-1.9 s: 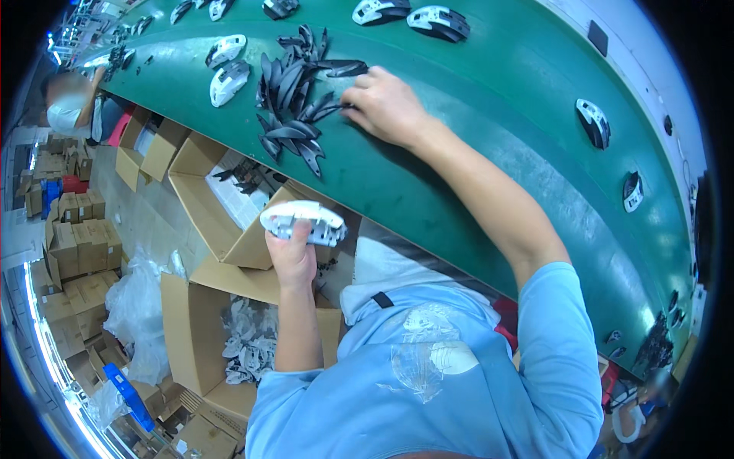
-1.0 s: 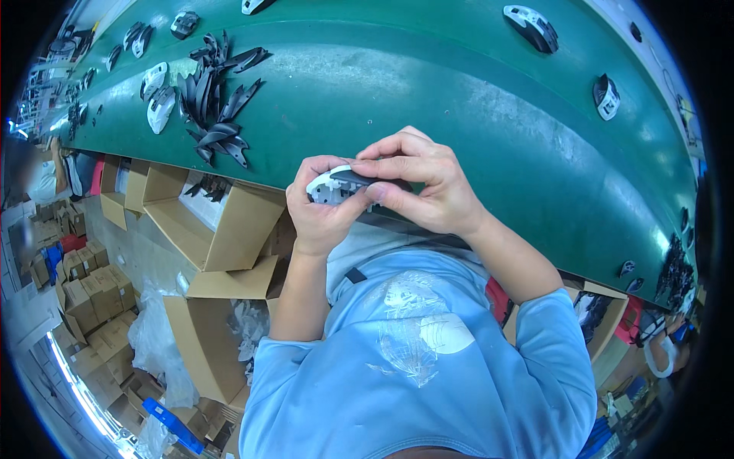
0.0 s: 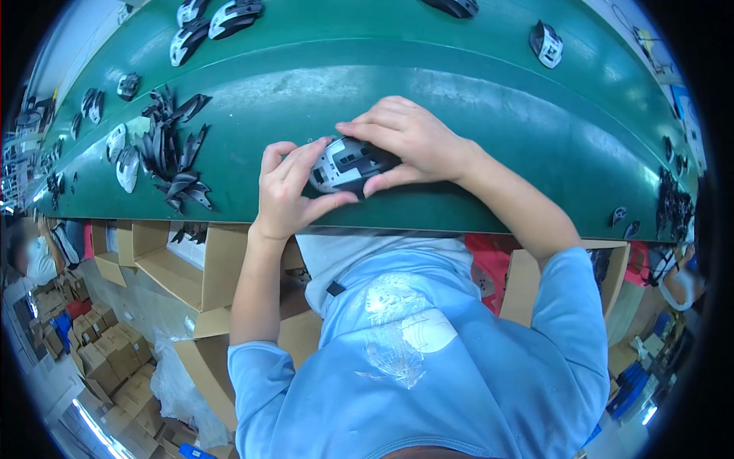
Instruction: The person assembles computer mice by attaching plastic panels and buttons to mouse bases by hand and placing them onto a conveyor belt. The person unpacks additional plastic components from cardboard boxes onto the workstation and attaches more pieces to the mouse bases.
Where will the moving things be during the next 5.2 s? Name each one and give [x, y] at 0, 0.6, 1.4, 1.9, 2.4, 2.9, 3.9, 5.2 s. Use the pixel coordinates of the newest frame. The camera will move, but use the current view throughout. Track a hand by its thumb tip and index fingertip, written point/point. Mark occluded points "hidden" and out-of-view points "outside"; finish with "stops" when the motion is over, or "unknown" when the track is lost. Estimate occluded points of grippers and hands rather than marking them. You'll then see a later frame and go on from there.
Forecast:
white and black mouse base: [350, 166] [345, 160] [336, 60] [395, 6] stops
small handful of black plastic panels: hidden hidden hidden hidden hidden [586, 323] [590, 286] [614, 158]
left hand: [352, 194]/[327, 139] [348, 187]/[323, 144] [318, 169]/[264, 107] [303, 166]/[295, 144] [313, 165]/[308, 151] [373, 123]/[372, 106] [427, 134]/[427, 121] [450, 151]/[457, 137]
right hand: [373, 187]/[345, 126] [374, 176]/[351, 129] [348, 90]/[362, 40] [560, 160]/[566, 152] [620, 203]/[635, 216] [590, 313]/[596, 335] [582, 284]/[596, 292] [610, 162]/[630, 149]

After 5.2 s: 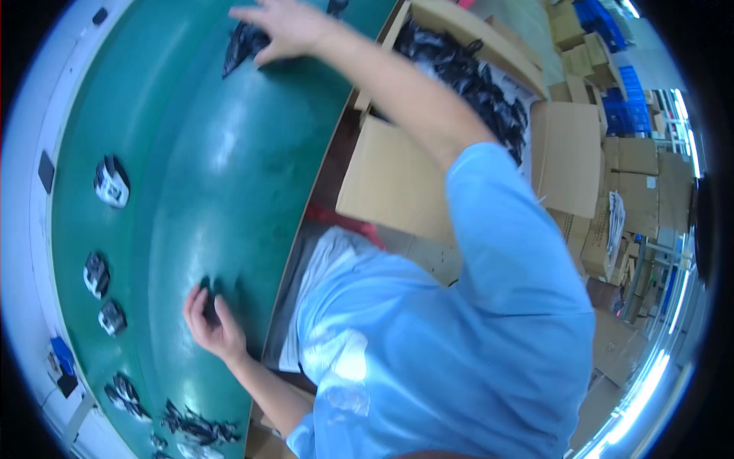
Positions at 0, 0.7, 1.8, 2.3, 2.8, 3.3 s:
large bunch of black plastic panels: hidden hidden [442, 74] [450, 74] [461, 64] [511, 61]
left hand: [215, 297]/[204, 289] [177, 282]/[178, 268] [437, 55]/[411, 27] [463, 63]/[424, 47] [462, 72]/[440, 61] [513, 78]/[500, 55]
right hand: [255, 46]/[235, 14] [515, 129]/[518, 121] [457, 94]/[470, 93] [477, 64]/[467, 75] [476, 67]/[470, 68] [524, 76]/[520, 68]

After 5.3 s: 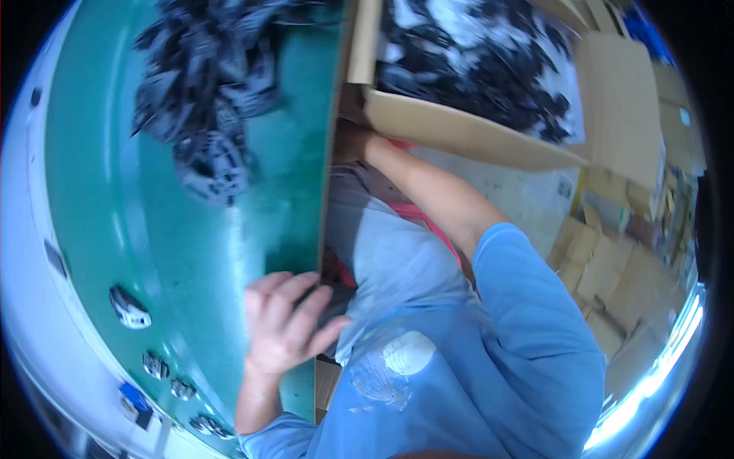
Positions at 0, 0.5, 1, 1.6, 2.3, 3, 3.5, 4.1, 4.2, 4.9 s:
left hand: [345, 318]/[321, 287] [349, 299]/[341, 284] [354, 315]/[338, 300] [315, 267]/[291, 246] [293, 254]/[273, 243] [318, 255]/[294, 246] [307, 248]/[286, 246] [508, 324]/[506, 326] [514, 314]/[523, 308] [501, 297]/[491, 279]

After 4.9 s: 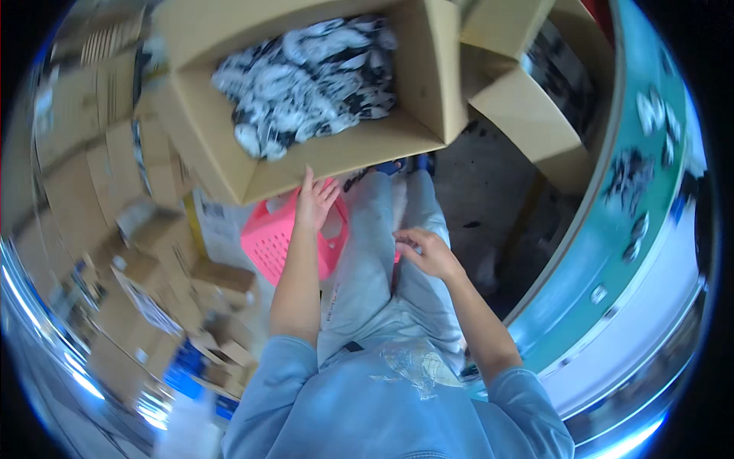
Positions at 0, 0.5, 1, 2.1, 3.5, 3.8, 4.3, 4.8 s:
pink plastic stool: [284, 238] [295, 228] [302, 223] [295, 234] [314, 226] stops
long curved black plastic panel: [457, 118] [457, 118] [457, 118] [457, 118] [457, 118] [457, 118] [458, 118] [442, 113]
left hand: [309, 169]/[320, 169] [315, 240]/[292, 241] [307, 234]/[279, 239] [309, 239]/[281, 245] [396, 209]/[404, 184] [461, 171]/[455, 160] [460, 129]/[466, 114] [467, 116]/[467, 108]
right hand: [401, 245]/[399, 234] [370, 199]/[368, 183] [372, 173]/[367, 170] [386, 207]/[379, 205] [435, 195]/[436, 193] [444, 226]/[445, 225] [465, 229]/[469, 238] [459, 225]/[459, 229]

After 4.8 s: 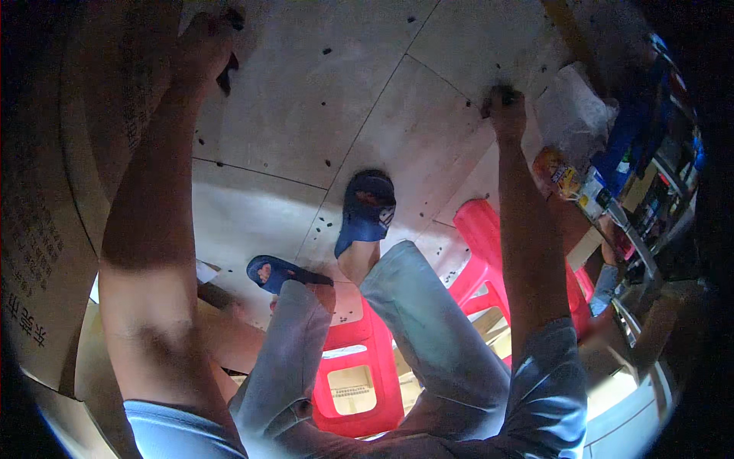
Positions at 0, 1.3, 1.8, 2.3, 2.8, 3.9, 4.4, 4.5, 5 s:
pink plastic stool: [356, 373] [356, 373] [356, 373] [356, 373] [356, 373] [356, 373] [356, 373] [356, 373] [367, 412]
long curved black plastic panel: [226, 76] [296, 310] [214, 214] [227, 206] [256, 222] hidden hidden hidden hidden
small black plastic piece: [234, 20] [233, 270] [183, 187] [192, 196] [218, 193] hidden hidden hidden hidden
curved black plastic panel: [502, 96] [321, 440] [427, 388] [279, 227] hidden hidden hidden hidden hidden
small black plastic piece: hidden hidden [210, 136] [210, 136] [226, 139] hidden hidden hidden hidden
left hand: [228, 25]/[218, 22] [242, 258]/[258, 256] [187, 179]/[174, 187] [198, 176]/[187, 194] [228, 180]/[225, 195] unknown
right hand: [497, 89]/[504, 89] [324, 335]/[330, 330] [398, 395]/[404, 382] [275, 207]/[289, 188] [211, 148]/[216, 134] unknown

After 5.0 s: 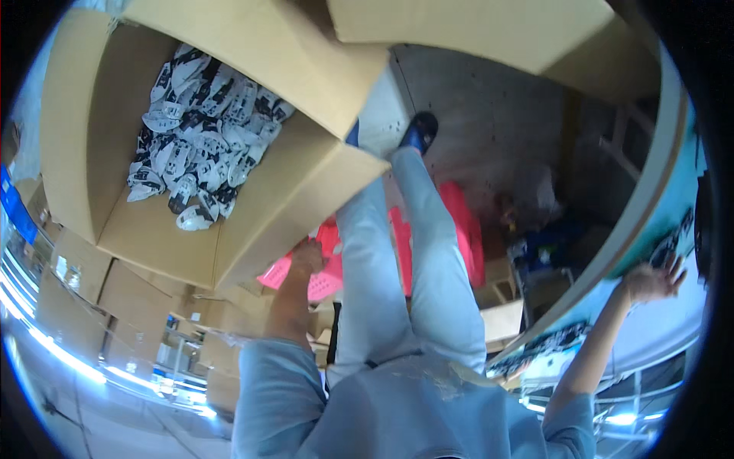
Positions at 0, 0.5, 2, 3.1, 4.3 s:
pink plastic stool: [314, 270] [322, 257] hidden [466, 144] hidden
newspaper-lined cardboard box with a few black panels: [493, 32] [493, 32] [493, 32] outside hidden
left hand: [325, 255]/[317, 242] [361, 250]/[353, 245] [464, 128]/[456, 121] outside unknown
right hand: [675, 286]/[685, 264] [671, 303]/[682, 259] [628, 330]/[656, 283] [567, 236]/[579, 230] outside

